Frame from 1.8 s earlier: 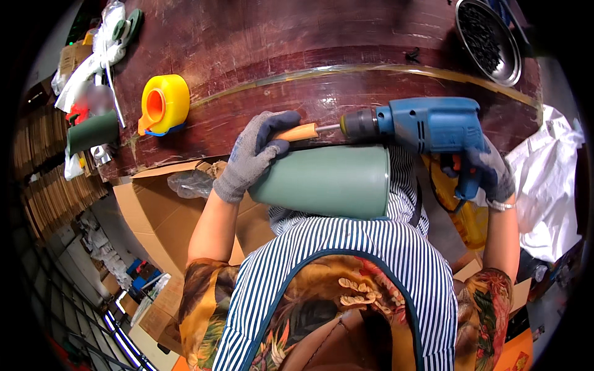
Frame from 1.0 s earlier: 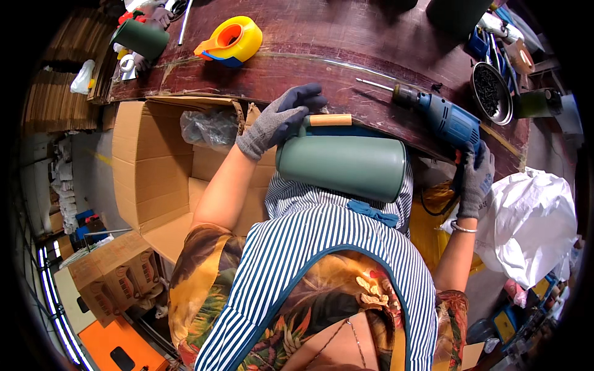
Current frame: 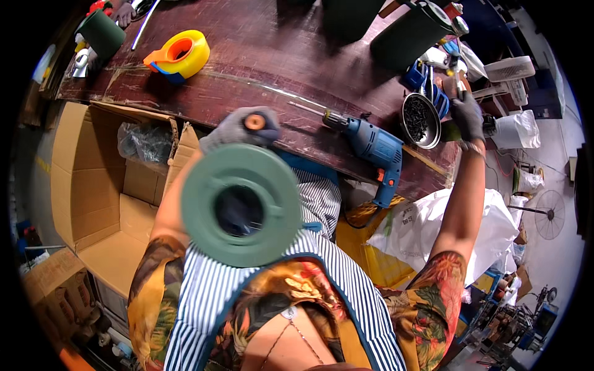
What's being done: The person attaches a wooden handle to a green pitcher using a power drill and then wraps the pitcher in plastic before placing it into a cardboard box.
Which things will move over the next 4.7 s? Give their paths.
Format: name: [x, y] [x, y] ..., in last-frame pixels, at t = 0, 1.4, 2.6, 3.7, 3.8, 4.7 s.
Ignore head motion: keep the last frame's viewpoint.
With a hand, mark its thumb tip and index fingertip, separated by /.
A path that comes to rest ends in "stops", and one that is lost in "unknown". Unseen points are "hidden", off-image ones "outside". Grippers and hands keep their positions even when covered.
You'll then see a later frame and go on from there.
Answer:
green pitcher with wooden handle: [241, 199] [315, 219] [263, 170] [275, 123] [249, 103] [249, 103]
left hand: [269, 146]/[273, 134] [333, 177]/[335, 170] [243, 96]/[253, 113] [315, 113]/[360, 102] [331, 161]/[374, 150] [432, 220]/[458, 147]
right hand: [457, 99]/[460, 98] [400, 245]/[416, 221] [443, 121]/[452, 109] [461, 229]/[460, 224] [474, 243]/[476, 238] [460, 232]/[470, 219]

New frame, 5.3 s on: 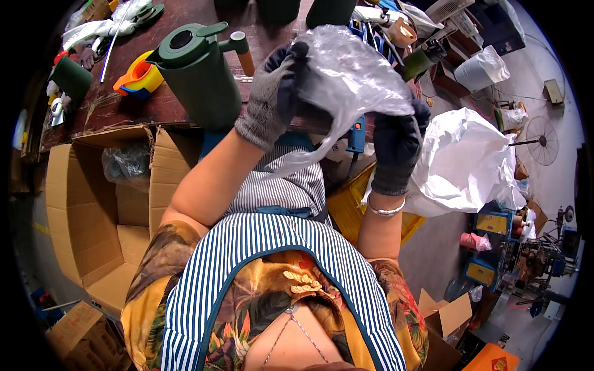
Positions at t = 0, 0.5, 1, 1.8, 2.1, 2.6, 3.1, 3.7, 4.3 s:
clear plastic bag: [348, 79] [334, 91] [337, 113] [335, 89] [338, 101] [216, 90] [132, 26] [176, 50] [175, 40]
left hand: [297, 53]/[308, 46] [286, 72]/[313, 65] [256, 61]/[270, 57] [323, 182]/[314, 126] [264, 126]/[267, 115] [144, 126]/[154, 93] unknown
right hand: [405, 116]/[413, 102] [391, 117]/[390, 95] [391, 93]/[389, 77] [421, 99]/[425, 84] [432, 104]/[434, 93] [346, 88]/[343, 63] [245, 19]/[231, 6] [263, 75]/[256, 65] [234, 89]/[232, 72]

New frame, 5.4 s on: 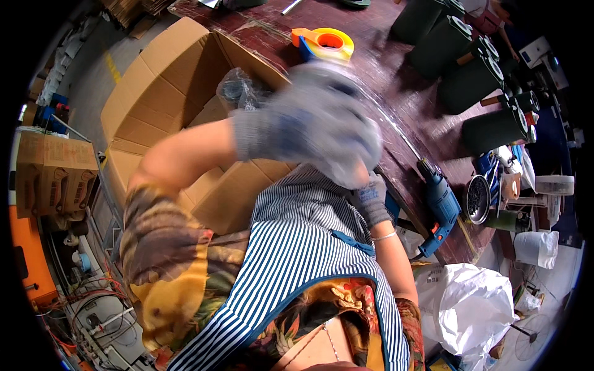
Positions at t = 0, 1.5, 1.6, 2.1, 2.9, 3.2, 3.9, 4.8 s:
blue power drill: [442, 201] [442, 201] [442, 201] [442, 201] [424, 214] stops
green pitcher with wooden handle: [492, 130] [497, 130] [484, 146] [366, 175] [356, 192] stops
left hand: [335, 161]/[354, 150] [430, 117]/[434, 99] [450, 108]/[451, 108] [355, 138]/[369, 125] [437, 177]/[440, 166] [443, 148]/[443, 146] [399, 127]/[399, 128] [405, 126]/[402, 124]
right hand: [345, 192]/[350, 174] [493, 125]/[527, 136] [461, 152]/[497, 157] [437, 235]/[463, 237] [404, 241]/[435, 244] [404, 242]/[434, 243] [406, 246]/[431, 244] [422, 246]/[416, 237]

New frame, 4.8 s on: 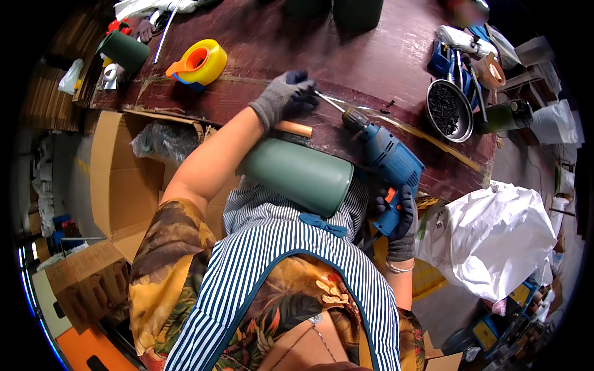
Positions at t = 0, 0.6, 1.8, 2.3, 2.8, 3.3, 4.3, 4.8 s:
blue power drill: [393, 158] [403, 176] [385, 154] [406, 173] [405, 127] stops
green pitcher with wooden handle: [299, 176] [289, 178] [286, 172] [289, 176] [265, 135] [266, 94] stops
large white woven sack: [490, 239] [490, 239] [490, 239] [490, 239] [490, 239] [490, 239] [477, 250] [473, 265]
left hand: [312, 81]/[313, 79] [271, 137]/[285, 116] [270, 137]/[284, 123] [273, 149]/[279, 123] [241, 118]/[268, 97] [342, 136]/[385, 136] [428, 242]/[435, 238] [431, 247]/[442, 243]
right hand: [406, 194]/[398, 185] [434, 201]/[416, 203] [421, 175]/[403, 182] [427, 198]/[418, 191] [417, 154]/[436, 154] [511, 220]/[507, 220] [463, 211]/[471, 204] [457, 261]/[466, 249]

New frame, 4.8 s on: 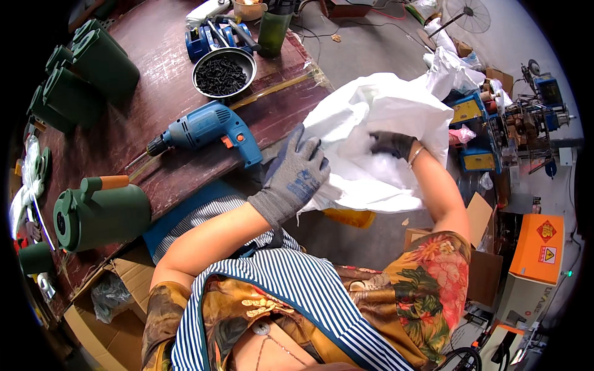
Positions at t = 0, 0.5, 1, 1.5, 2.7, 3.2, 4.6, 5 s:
clear plastic bag: hidden hidden hidden [385, 155] [259, 197] [197, 254] [131, 333] [106, 313]
large white woven sack: [376, 144] [363, 142] [373, 156] [371, 146] stops
left hand: [314, 175]/[319, 163] [307, 193]/[309, 185] [303, 173]/[308, 165] [300, 163]/[314, 144] [110, 232]/[142, 211] [135, 236]/[154, 205] [90, 280]/[85, 248] [73, 282]/[65, 253]
right hand: [369, 153]/[368, 137] [366, 123]/[374, 108] [353, 157]/[360, 137] [402, 162]/[402, 148] [282, 163]/[276, 144] [277, 270]/[278, 198] [150, 308]/[135, 288] [123, 255]/[88, 215]

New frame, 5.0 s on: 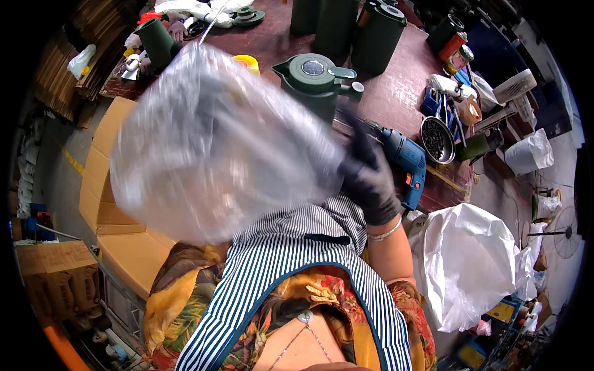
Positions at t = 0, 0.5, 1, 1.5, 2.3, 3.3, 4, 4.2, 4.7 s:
blue power drill: [405, 153] [405, 153] [405, 153] [405, 153] [405, 153] [399, 170] [394, 175] [395, 176] [395, 181]
green pitcher with wooden handle: [311, 91] [311, 91] [296, 125] [161, 211] hidden [218, 166] stops
green pitcher with wooden handle: [379, 40] [379, 40] [379, 40] [379, 40] [382, 43] [317, 82] [328, 192] stops
clear plastic bag: [218, 148] [305, 99] [290, 119] [156, 204] hidden [218, 166] stops
left hand: [245, 95]/[270, 78] [249, 89]/[243, 81] [294, 92]/[314, 71] [180, 205]/[182, 196] [399, 33]/[392, 3] [279, 53]/[282, 40] [386, 131]/[381, 120] [385, 123]/[383, 118] [366, 122]/[368, 112]
right hand: [348, 154]/[355, 104] [339, 141]/[341, 131] [351, 138]/[349, 125] [288, 166]/[285, 156] [401, 188]/[424, 176] [393, 205]/[425, 193] [388, 210]/[421, 197] [388, 211]/[422, 197] [391, 217]/[420, 203]

